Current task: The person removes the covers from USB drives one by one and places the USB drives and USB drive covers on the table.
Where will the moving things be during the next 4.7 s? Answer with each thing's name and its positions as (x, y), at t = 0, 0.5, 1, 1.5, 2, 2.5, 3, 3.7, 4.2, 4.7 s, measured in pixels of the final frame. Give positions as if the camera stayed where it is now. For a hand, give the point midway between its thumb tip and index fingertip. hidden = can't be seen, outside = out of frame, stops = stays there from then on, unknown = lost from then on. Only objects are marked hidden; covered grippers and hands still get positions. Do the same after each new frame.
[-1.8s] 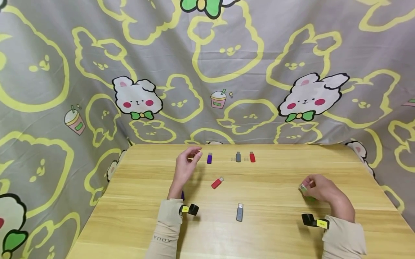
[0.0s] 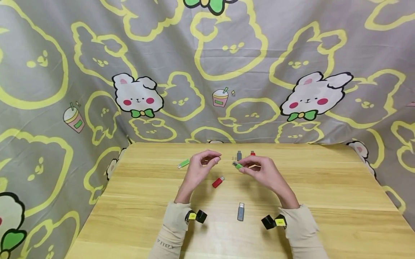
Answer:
green USB drive: (239, 166) (232, 165) (230, 166) (230, 167) (229, 168) (230, 169) (229, 169) (231, 171) stops
clear USB cap: (235, 163) (229, 163) (227, 165) (226, 166) (226, 167) (226, 167) (226, 168) (228, 169) stops
left hand: (221, 158) (229, 163) (229, 165) (229, 165) (228, 166) (228, 167) (229, 167) (230, 169) stops
right hand: (239, 168) (235, 167) (232, 168) (230, 169) (230, 170) (230, 171) (230, 172) (233, 174) stops

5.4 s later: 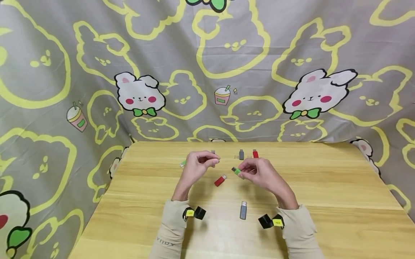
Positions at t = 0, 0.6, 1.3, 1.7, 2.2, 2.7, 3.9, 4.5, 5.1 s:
green USB drive: (237, 171) (238, 159) (230, 153) stops
clear USB cap: (219, 160) (213, 157) (207, 155) (206, 155) (206, 156) (208, 157) (214, 159) (221, 157) (226, 156)
left hand: (219, 161) (213, 158) (208, 156) (207, 156) (207, 157) (209, 158) (214, 161) (221, 157) (226, 155)
right hand: (240, 174) (238, 157) (230, 147) (230, 149) (231, 151) (230, 151) (238, 151) (244, 151) (251, 150)

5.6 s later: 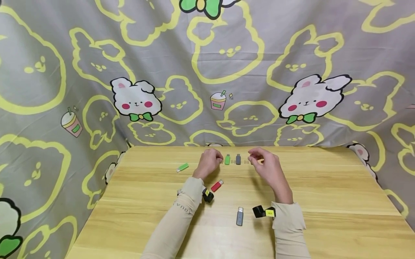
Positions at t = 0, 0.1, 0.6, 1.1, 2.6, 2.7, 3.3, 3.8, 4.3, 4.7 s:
purple USB drive: (207, 161) (207, 161) (207, 161) (207, 161) (206, 162) (206, 162) (206, 160) (207, 158) (220, 162) (225, 162)
clear USB cap: hidden hidden hidden hidden hidden hidden hidden (203, 158) (216, 161) (221, 161)
left hand: (223, 160) (223, 160) (217, 156) (212, 155) (193, 151) (192, 151) (188, 150) (188, 150) (195, 152) (202, 154)
right hand: (250, 156) (250, 156) (249, 156) (248, 157) (209, 160) (207, 161) (205, 162) (205, 161) (218, 163) (223, 163)

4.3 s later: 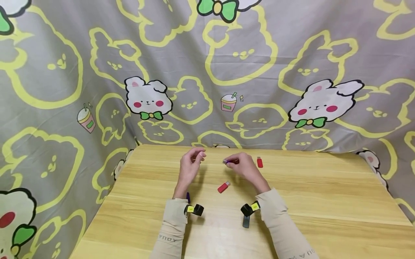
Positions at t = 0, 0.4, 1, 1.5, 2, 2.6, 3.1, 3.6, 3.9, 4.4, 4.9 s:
purple USB drive: (228, 163) (234, 163) (237, 164) (236, 164) (235, 165) (235, 166) (235, 167) (233, 167) (234, 167) (234, 167) (239, 168)
clear USB cap: (224, 162) (230, 162) (233, 162) (233, 163) (231, 164) stops
left hand: (204, 152) (211, 154) (220, 157) (229, 161) (232, 164) (232, 166) (232, 165) (231, 166) (231, 166) (231, 166) (228, 163)
right hand: (226, 163) (232, 164) (237, 166) (236, 166) (235, 167) (235, 168) (235, 168) (234, 168) (234, 168) (235, 169) (241, 170)

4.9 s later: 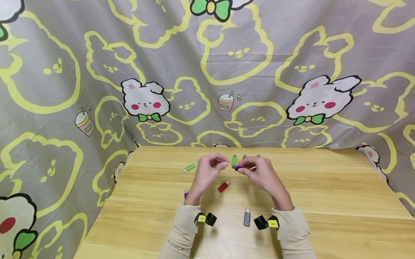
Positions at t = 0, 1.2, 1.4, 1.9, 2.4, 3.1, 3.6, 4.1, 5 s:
purple USB drive: (238, 168) (243, 167) (239, 168) (233, 161) (225, 156) (221, 159) stops
clear USB cap: (228, 163) (216, 160) (216, 160) (215, 159) (213, 159) (212, 158) (210, 158) stops
left hand: (226, 163) (216, 161) (216, 160) (215, 160) (214, 159) (212, 159) (211, 159) stops
right hand: (240, 169) (241, 164) (238, 165) (232, 157) (223, 153) (220, 155) (221, 155) (220, 156) (224, 155)

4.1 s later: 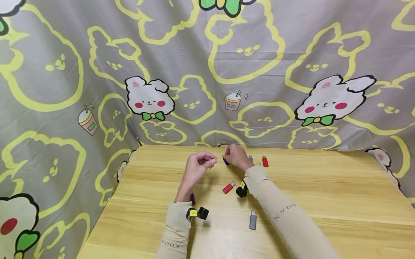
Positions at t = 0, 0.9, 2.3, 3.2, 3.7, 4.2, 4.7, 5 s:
gray USB drive: (253, 221) (253, 221) (253, 221) (253, 221) (253, 221) (253, 221) (261, 222) (261, 216)
right hand: (225, 157) (229, 156) (264, 167) (265, 169) (257, 194) (255, 218) (257, 218) (256, 212)

